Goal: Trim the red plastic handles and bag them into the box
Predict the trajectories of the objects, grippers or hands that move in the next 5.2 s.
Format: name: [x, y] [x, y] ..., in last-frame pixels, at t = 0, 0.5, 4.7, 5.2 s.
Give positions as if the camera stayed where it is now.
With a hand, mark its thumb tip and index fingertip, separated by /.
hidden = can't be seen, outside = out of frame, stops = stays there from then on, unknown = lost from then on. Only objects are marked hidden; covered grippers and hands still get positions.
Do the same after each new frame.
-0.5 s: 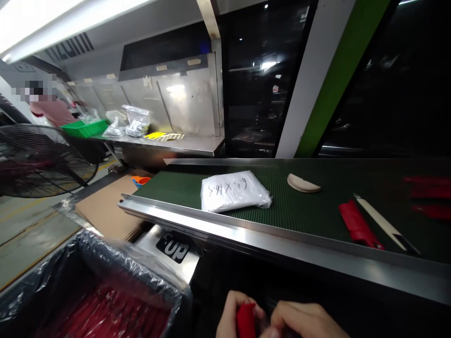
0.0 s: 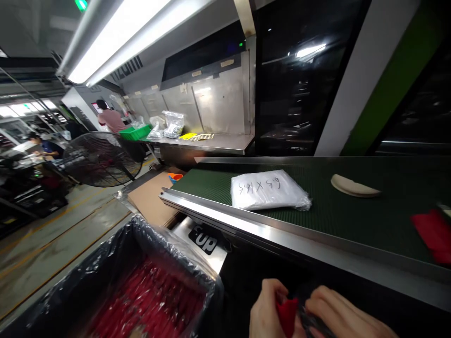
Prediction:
red plastic handle: [435, 235] [435, 235] hidden [258, 289]
small clear plastic bag: hidden [316, 337] hidden [296, 207]

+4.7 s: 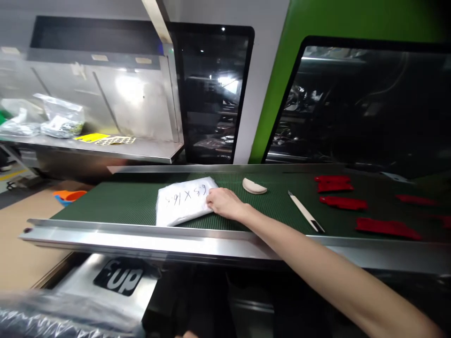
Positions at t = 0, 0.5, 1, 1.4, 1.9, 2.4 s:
red plastic handle: hidden [174, 332] outside outside [225, 303] [228, 319]
small clear plastic bag: hidden [215, 219] [225, 316] [234, 326] outside outside
right hand: [203, 207]/[207, 203] [206, 208]/[209, 213] [215, 310]/[219, 303] [232, 306]/[238, 320] [246, 309]/[242, 317] outside

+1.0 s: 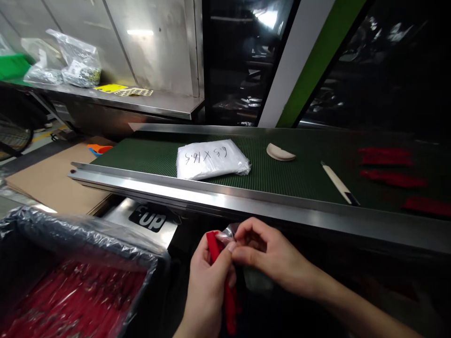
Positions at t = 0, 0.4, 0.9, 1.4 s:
red plastic handle: [224, 280] [220, 282] [241, 245] [242, 257]
small clear plastic bag: [241, 253] [247, 262] [255, 274] [244, 271]
left hand: [236, 239]/[231, 246] [233, 248]/[224, 253] [224, 261]/[220, 240] [223, 244]/[223, 249]
right hand: [232, 247]/[235, 244] [247, 247]/[251, 259] [264, 251]/[260, 256] [278, 288]/[258, 278]

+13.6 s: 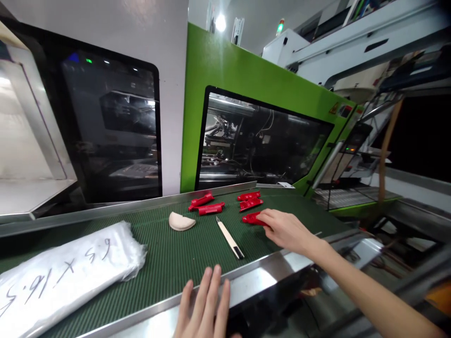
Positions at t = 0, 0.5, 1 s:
red plastic handle: [256, 220] [229, 284] outside
right hand: [261, 228]/[255, 223] [218, 236]/[220, 235] outside/[172, 320]

